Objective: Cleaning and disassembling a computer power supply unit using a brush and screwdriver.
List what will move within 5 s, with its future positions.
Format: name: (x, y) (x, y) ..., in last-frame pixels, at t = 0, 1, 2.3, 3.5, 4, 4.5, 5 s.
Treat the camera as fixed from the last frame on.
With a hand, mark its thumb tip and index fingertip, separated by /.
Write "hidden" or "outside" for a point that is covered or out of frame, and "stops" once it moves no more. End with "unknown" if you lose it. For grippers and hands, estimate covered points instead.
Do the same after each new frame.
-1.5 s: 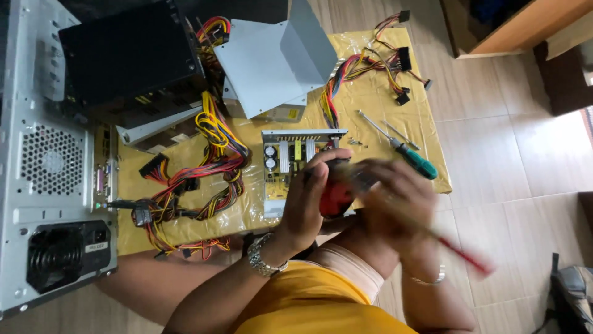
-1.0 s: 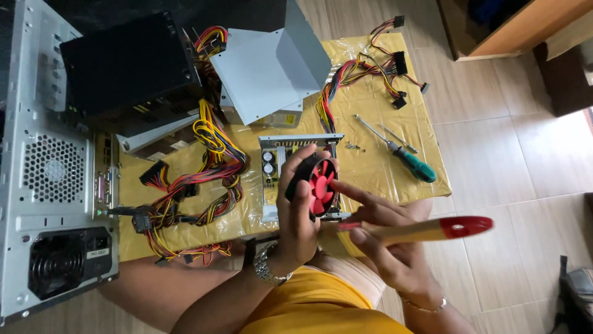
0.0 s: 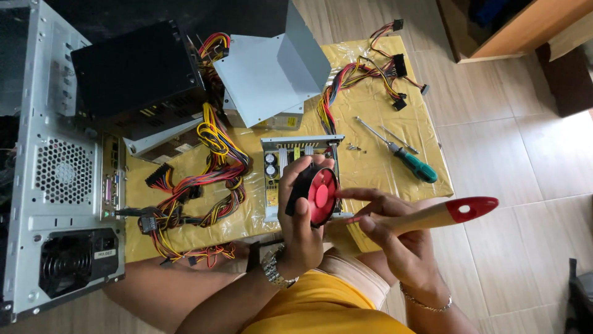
wooden paintbrush with red tip: (419, 220) (409, 229) (453, 209) (386, 233) (381, 233) (430, 199) (422, 214)
red-bladed cooling fan: (317, 195) (313, 197) (306, 190) (292, 188) (276, 195) (275, 197) (311, 192)
left hand: (302, 199)/(310, 159) (297, 203)/(304, 162) (280, 172)/(304, 151) (283, 172)/(292, 162) (278, 233)/(272, 200) (269, 206)/(257, 181) (312, 199)/(317, 178)
right hand: (363, 226)/(358, 235) (386, 239)/(366, 244) (412, 201)/(402, 197) (354, 243)/(357, 238) (346, 237)/(354, 237) (394, 194)/(392, 182) (391, 212)/(387, 202)

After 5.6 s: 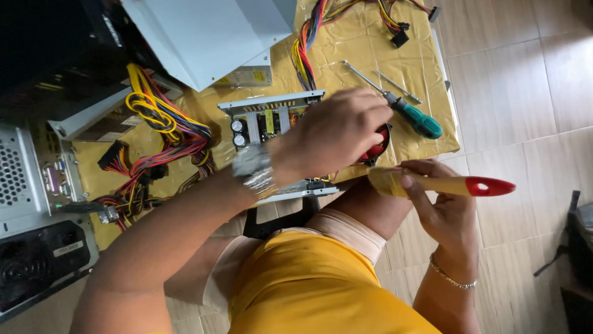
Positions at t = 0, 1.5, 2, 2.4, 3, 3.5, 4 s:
wooden paintbrush with red tip: (439, 185) (327, 148) (329, 143) (333, 150) (354, 138) (347, 140) (317, 156)
red-bladed cooling fan: (374, 144) hidden hidden hidden hidden hidden (360, 136)
open power supply chassis with circuit board: (277, 147) (266, 167) (268, 165) (271, 166) (277, 169) (269, 168) (267, 167)
left hand: (379, 132)/(390, 115) (274, 220)/(234, 162) (255, 200)/(239, 157) (252, 199)/(247, 158) (253, 213)/(272, 183) (265, 217)/(268, 213) (266, 218)/(265, 215)
right hand: (404, 176)/(403, 169) (310, 165)/(322, 172) (300, 137)/(300, 132) (323, 159)/(326, 173) (342, 146)/(340, 155) (324, 146)/(320, 142) (307, 172)/(309, 178)

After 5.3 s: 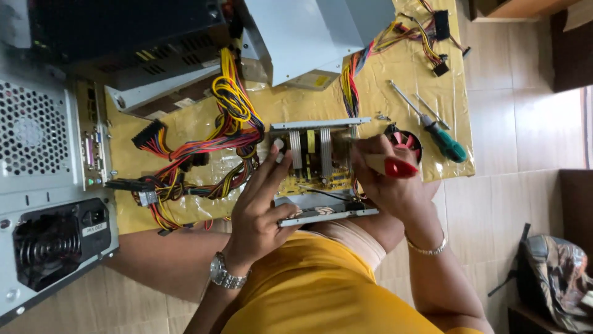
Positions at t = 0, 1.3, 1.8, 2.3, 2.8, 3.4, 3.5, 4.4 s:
wooden paintbrush with red tip: (375, 162) (390, 155) (375, 167) (339, 173) (316, 178) (330, 171) (322, 178) (322, 203)
right hand: (351, 157)/(356, 148) (371, 162)/(365, 168) (351, 175)/(355, 183) (319, 169)/(321, 163) (300, 176)/(309, 171) (315, 176)/(318, 168) (310, 178)/(314, 174) (319, 202)/(315, 202)

